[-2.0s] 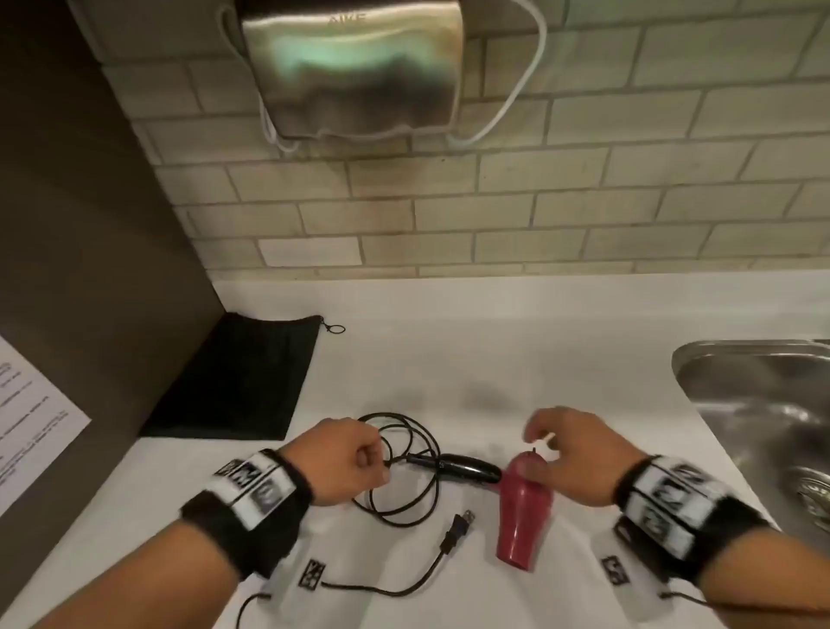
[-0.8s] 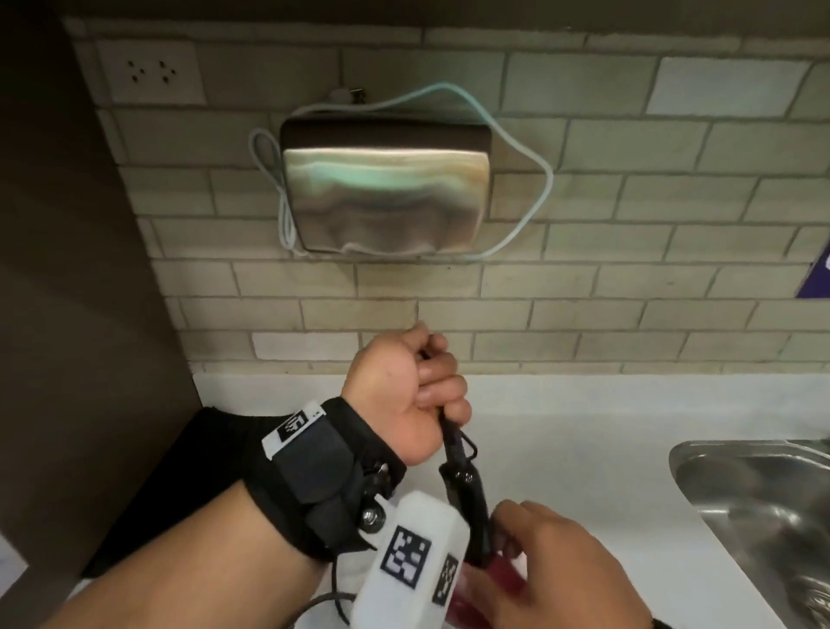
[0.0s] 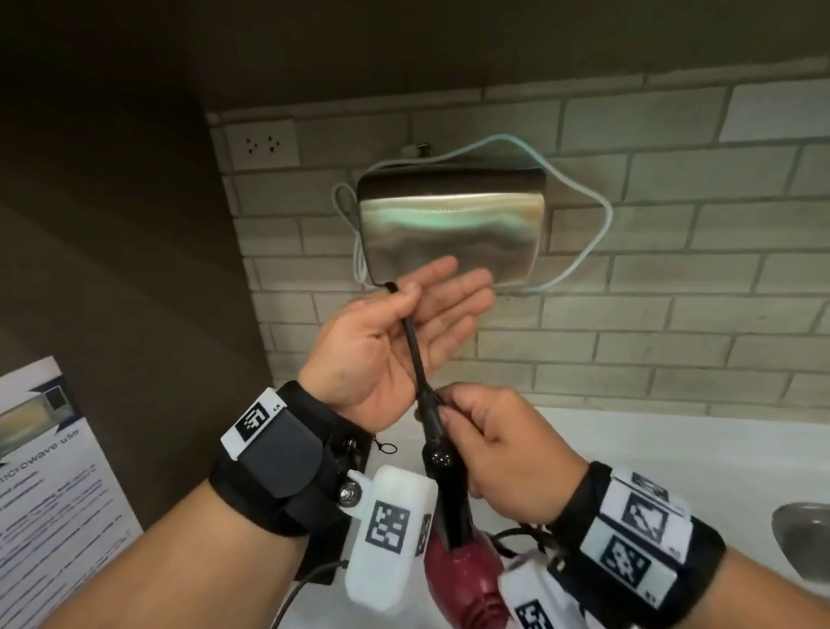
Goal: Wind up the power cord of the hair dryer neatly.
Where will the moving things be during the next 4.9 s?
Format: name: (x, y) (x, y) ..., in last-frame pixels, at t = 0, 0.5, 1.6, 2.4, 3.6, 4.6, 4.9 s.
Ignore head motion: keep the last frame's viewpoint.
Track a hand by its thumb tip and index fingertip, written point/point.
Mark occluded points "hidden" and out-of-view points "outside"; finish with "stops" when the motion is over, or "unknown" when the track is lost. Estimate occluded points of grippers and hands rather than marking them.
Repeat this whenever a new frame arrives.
red hair dryer with black cord: (460, 558) (401, 503) (429, 567) (373, 489) (386, 536) (397, 544) (403, 556)
left hand: (426, 287)/(468, 265) (512, 385)/(510, 445) (436, 303)/(504, 291) (486, 353)/(494, 439) (375, 279)/(410, 256) (449, 369)/(474, 363) (471, 376)/(495, 403)
right hand: (434, 407)/(434, 437) (497, 417)/(500, 415) (467, 361)/(453, 319) (459, 409)/(469, 413) (442, 485)/(459, 528) (552, 362)/(541, 342) (458, 350)/(468, 365)

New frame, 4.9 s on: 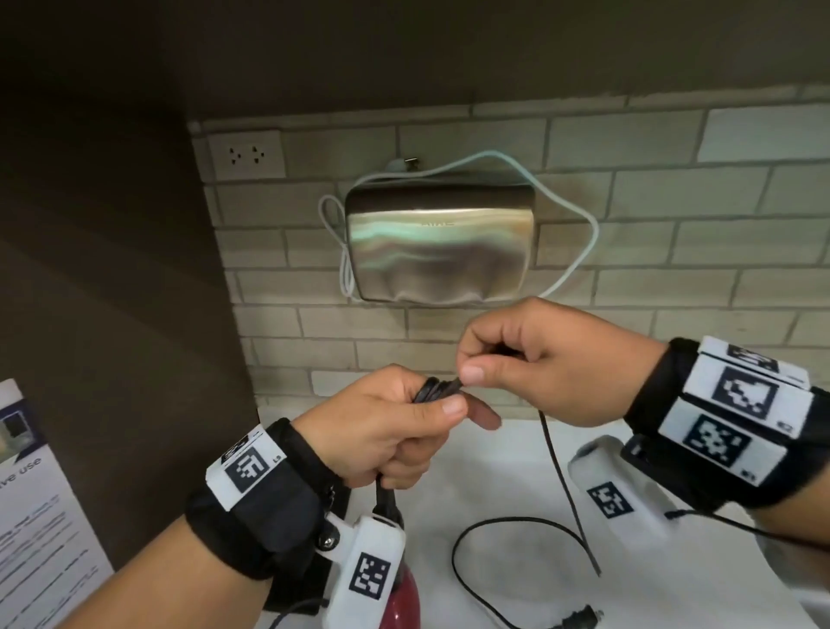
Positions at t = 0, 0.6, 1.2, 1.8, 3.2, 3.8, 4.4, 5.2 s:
red hair dryer with black cord: (403, 599) (416, 584) (394, 570) (443, 592) (426, 584) (437, 514) (354, 535) (366, 566)
left hand: (469, 399)/(491, 425) (419, 333)/(511, 349) (331, 249)/(375, 234) (480, 382)/(506, 431) (349, 259)/(407, 252) (327, 239)/(379, 231) (465, 355)/(451, 407) (448, 420)/(420, 430)
right hand: (454, 371)/(465, 387) (426, 312)/(387, 382) (410, 485)/(426, 498) (494, 340)/(500, 354) (411, 417)/(404, 443) (429, 397)/(415, 431) (457, 423)/(491, 472) (504, 412)/(499, 405)

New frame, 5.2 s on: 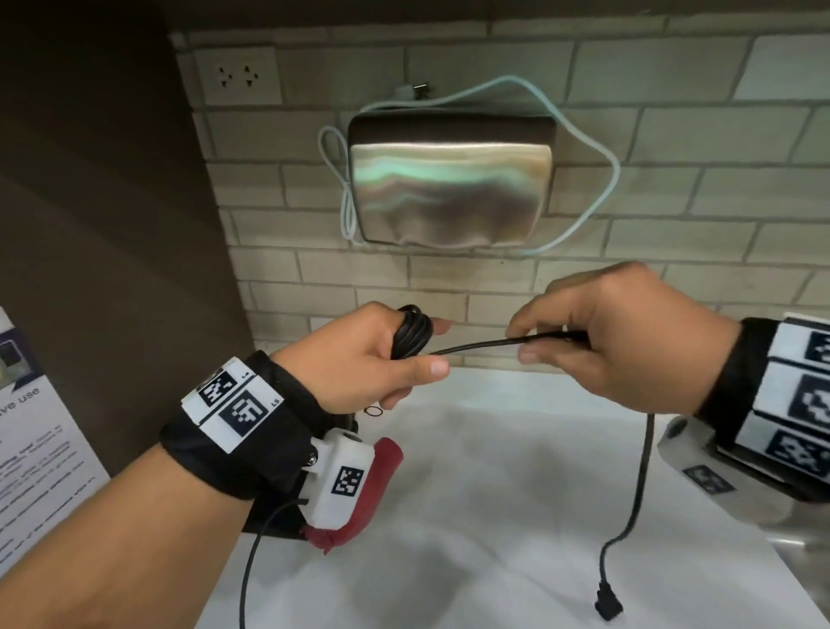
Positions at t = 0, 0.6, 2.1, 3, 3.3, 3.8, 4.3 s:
red hair dryer with black cord: (370, 493) (428, 561) (372, 430) (439, 528) (421, 500) (423, 502) (437, 515)
left hand: (455, 358)/(424, 370) (460, 324)/(521, 355) (449, 262)/(458, 245) (464, 314)/(431, 338) (471, 255)/(449, 310) (446, 258)/(480, 329) (439, 237)/(434, 315)
right hand: (514, 351)/(508, 344) (458, 321)/(461, 324) (448, 326)/(456, 371) (451, 301)/(420, 308) (464, 258)/(478, 311) (480, 309)/(459, 316) (487, 343)/(487, 331)

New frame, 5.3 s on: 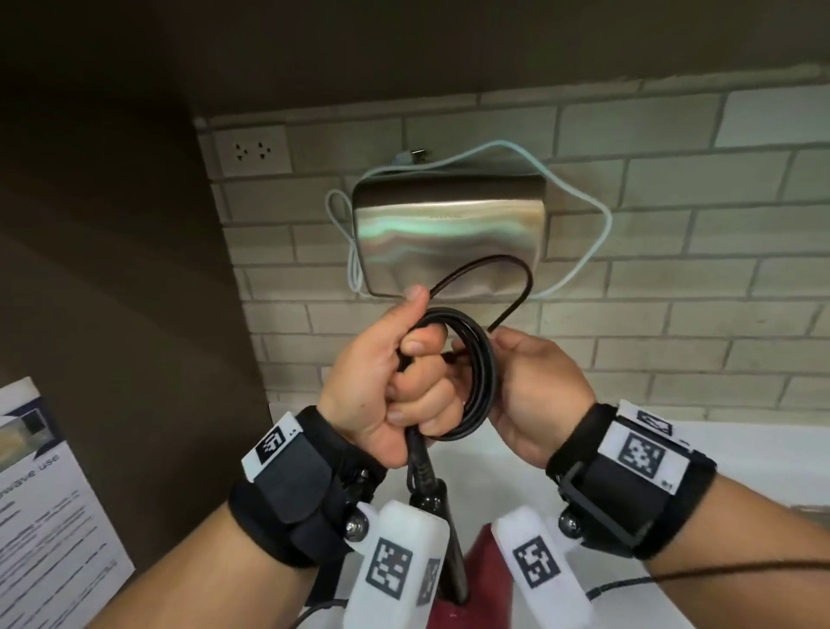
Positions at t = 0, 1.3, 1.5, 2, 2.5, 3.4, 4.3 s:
red hair dryer with black cord: (473, 590) (429, 574) (401, 490) (431, 582) (436, 556) (461, 532) (455, 531)
left hand: (418, 287)/(409, 352) (440, 329)/(422, 360) (447, 331)/(441, 362) (446, 337)/(452, 365) (445, 335)/(450, 370) (410, 280)/(384, 329) (423, 292)/(442, 338)
right hand: (470, 340)/(455, 349) (441, 397)/(438, 375) (445, 396)/(467, 377) (443, 383)/(448, 356) (437, 413)/(421, 388) (489, 379)/(483, 377) (448, 381)/(448, 352)

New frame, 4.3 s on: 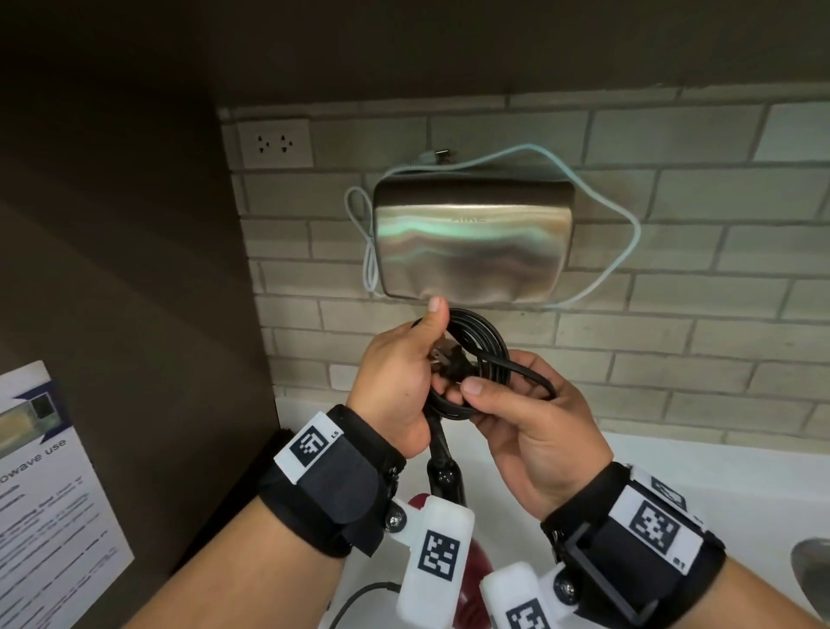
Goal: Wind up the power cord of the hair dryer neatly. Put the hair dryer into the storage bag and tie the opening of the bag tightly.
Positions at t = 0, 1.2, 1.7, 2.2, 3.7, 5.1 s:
red hair dryer with black cord: (467, 551) (421, 552) (436, 509) (566, 603) outside outside
black drawstring storage bag: (246, 486) (246, 486) (246, 486) hidden (293, 502) (342, 530)
left hand: (445, 298)/(461, 347) (403, 294)/(384, 338) (475, 305)/(455, 351) (451, 386)/(449, 414) (365, 542)/(336, 526) (345, 516)/(345, 534)
right hand: (467, 393)/(467, 361) (480, 511)/(506, 521) (470, 414)/(427, 466) (469, 446)/(492, 522) (533, 507)/(554, 544) (402, 547)/(421, 552)

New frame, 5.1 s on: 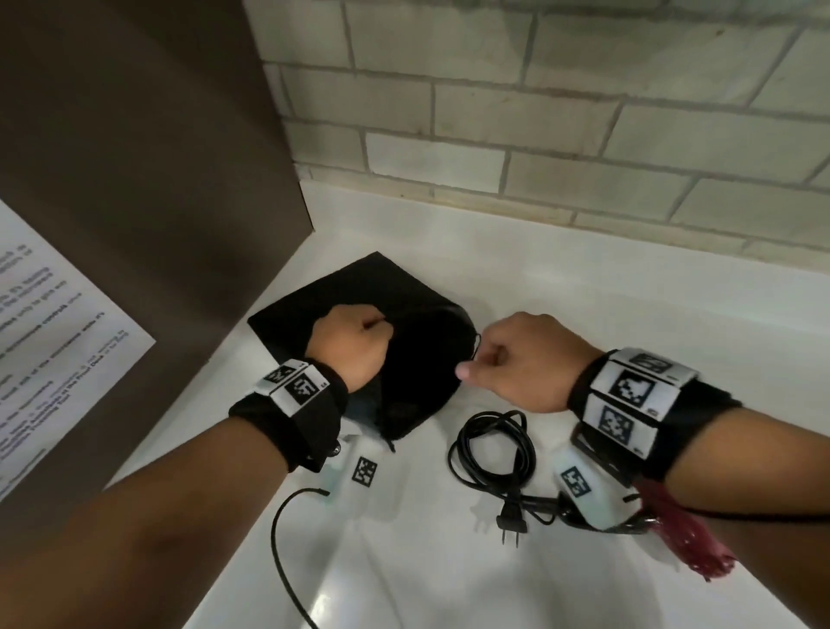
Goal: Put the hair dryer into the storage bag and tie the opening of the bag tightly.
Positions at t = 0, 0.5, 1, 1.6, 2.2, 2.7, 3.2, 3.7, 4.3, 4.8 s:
red hair dryer with black cord: (668, 521) (668, 521) (659, 468) (615, 461) (494, 395) (495, 366) hidden hidden hidden hidden
black drawstring storage bag: (383, 340) (359, 339) (386, 351) (412, 344) (449, 335) (458, 357) (488, 346) (466, 383) (343, 328) (250, 264)
left hand: (387, 325)/(387, 343) (306, 313)/(343, 326) (358, 325)/(384, 312) (393, 358)/(416, 309) (409, 401)/(465, 280) (434, 401)/(516, 290) (421, 375)/(508, 313) (422, 419)/(532, 331) (214, 218)/(249, 222) (122, 162)/(115, 195)
right hand: (457, 369)/(480, 375) (452, 345)/(446, 317) (570, 502)/(512, 451) (599, 438)/(608, 397) (621, 421)/(607, 374) (550, 422)/(516, 412) (464, 371)/(464, 368) (465, 432)/(461, 394) (424, 349)/(458, 338) (370, 217)/(378, 196)

